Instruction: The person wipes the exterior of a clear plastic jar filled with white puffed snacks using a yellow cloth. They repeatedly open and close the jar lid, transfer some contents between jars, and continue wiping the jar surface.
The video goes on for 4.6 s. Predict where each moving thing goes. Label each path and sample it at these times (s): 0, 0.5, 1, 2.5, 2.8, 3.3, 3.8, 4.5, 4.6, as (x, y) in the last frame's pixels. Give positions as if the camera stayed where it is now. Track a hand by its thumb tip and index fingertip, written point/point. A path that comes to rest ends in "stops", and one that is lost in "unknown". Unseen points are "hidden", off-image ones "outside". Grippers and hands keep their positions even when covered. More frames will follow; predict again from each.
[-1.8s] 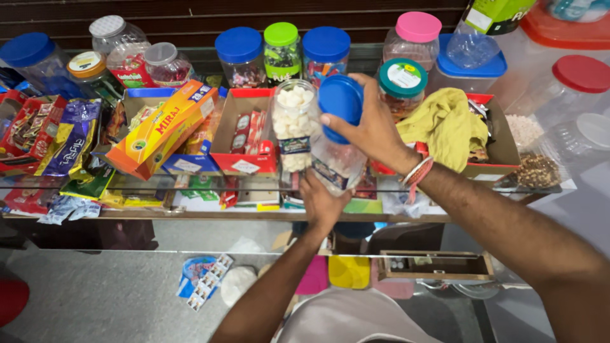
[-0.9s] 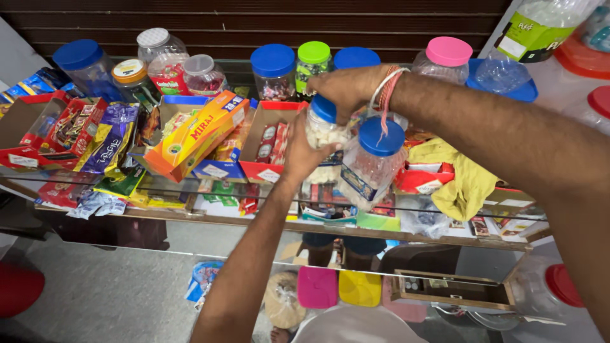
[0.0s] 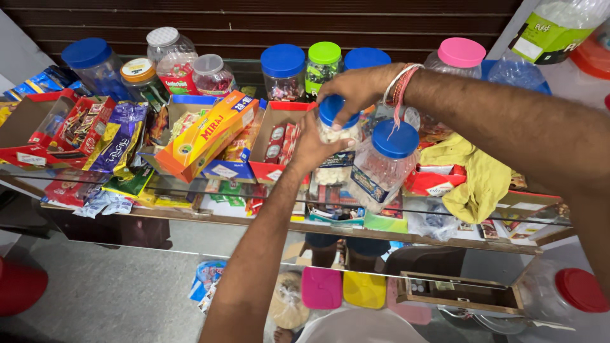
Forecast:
clear jar full of white snacks: (335, 150) (336, 150) (335, 149) (333, 150) (334, 131) (326, 61) (320, 82) (290, 48) (292, 54)
small blue lid: (337, 111) (338, 110) (339, 114) (332, 112) (333, 94) outside outside outside outside
left hand: (350, 144)/(319, 105) (350, 143)/(320, 106) (350, 144)/(316, 107) (348, 142)/(310, 104) (333, 142)/(295, 117) (284, 116)/(275, 103) (269, 119)/(298, 103) (239, 98)/(253, 77) (243, 101)/(262, 84)
right hand: (341, 129)/(319, 103) (336, 126)/(334, 93) (321, 119)/(356, 105) (331, 133)/(324, 96) (330, 117)/(327, 81) outside outside outside outside

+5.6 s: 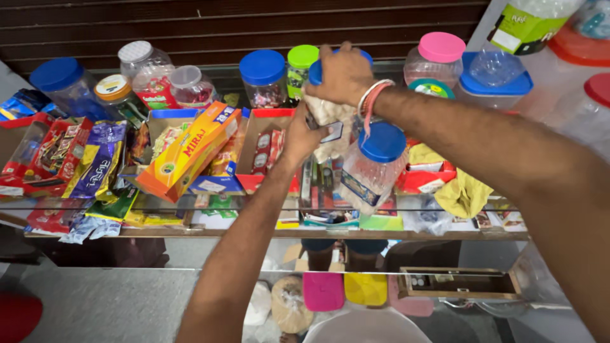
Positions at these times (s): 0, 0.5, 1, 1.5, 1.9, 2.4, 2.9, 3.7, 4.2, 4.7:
nearly empty clear jar with dark label: (371, 173) (371, 173) (375, 172) (393, 158) (423, 190) outside outside outside hidden hidden
yellow cloth: (457, 189) (457, 189) (478, 154) (517, 154) (552, 193) outside outside outside hidden hidden
small blue lid: (324, 73) (331, 99) (335, 100) (335, 100) (335, 100) hidden hidden hidden hidden hidden
large blue lid: (381, 141) (381, 141) (383, 138) (407, 117) (458, 137) outside hidden hidden hidden hidden
left hand: (333, 129)/(318, 97) (331, 135)/(305, 98) (395, 153)/(383, 108) (425, 143)/(417, 84) (481, 176)/(479, 105) outside unknown
right hand: (307, 92)/(327, 55) (357, 97)/(369, 60) (459, 163)/(484, 127) (541, 123)/(552, 119) outside outside unknown

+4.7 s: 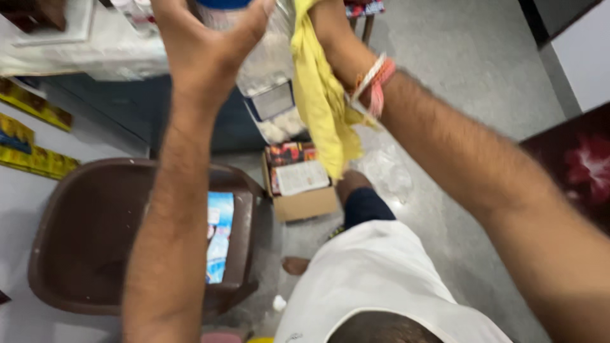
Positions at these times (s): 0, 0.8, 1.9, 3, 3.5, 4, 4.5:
nearly empty clear jar with dark label: hidden outside (248, 84) outside outside outside outside
yellow cloth: hidden (339, 34) (326, 102) outside outside outside outside

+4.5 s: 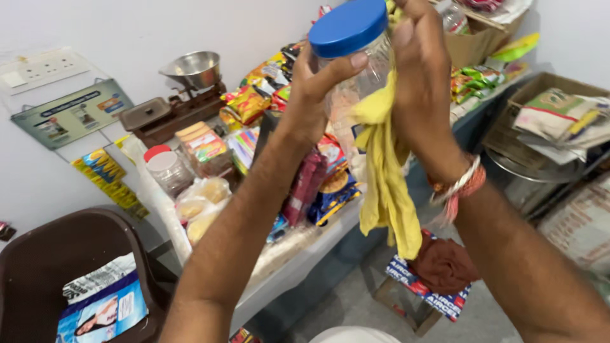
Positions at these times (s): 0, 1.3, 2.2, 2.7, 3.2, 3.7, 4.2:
nearly empty clear jar with dark label: (355, 100) (357, 139) (335, 109) (318, 112) (308, 130) (302, 127) (355, 133)
yellow cloth: (386, 167) (394, 176) (379, 182) (374, 190) (361, 207) (382, 206) (393, 181)
large blue lid: (348, 27) (345, 89) (305, 56) (262, 71) (252, 92) (270, 77) (328, 78)
left hand: (356, 63)/(360, 29) (354, 115)/(341, 88) (304, 95)/(290, 66) (281, 96)/(265, 65) (267, 121)/(253, 88) (295, 110)/(262, 66) (346, 113)/(328, 79)
right hand: (409, 23)/(397, 20) (388, 103)/(392, 66) (397, 122)/(385, 112) (384, 126)/(355, 127) (345, 160)/(328, 164) (367, 161)/(379, 141) (414, 118)/(392, 99)

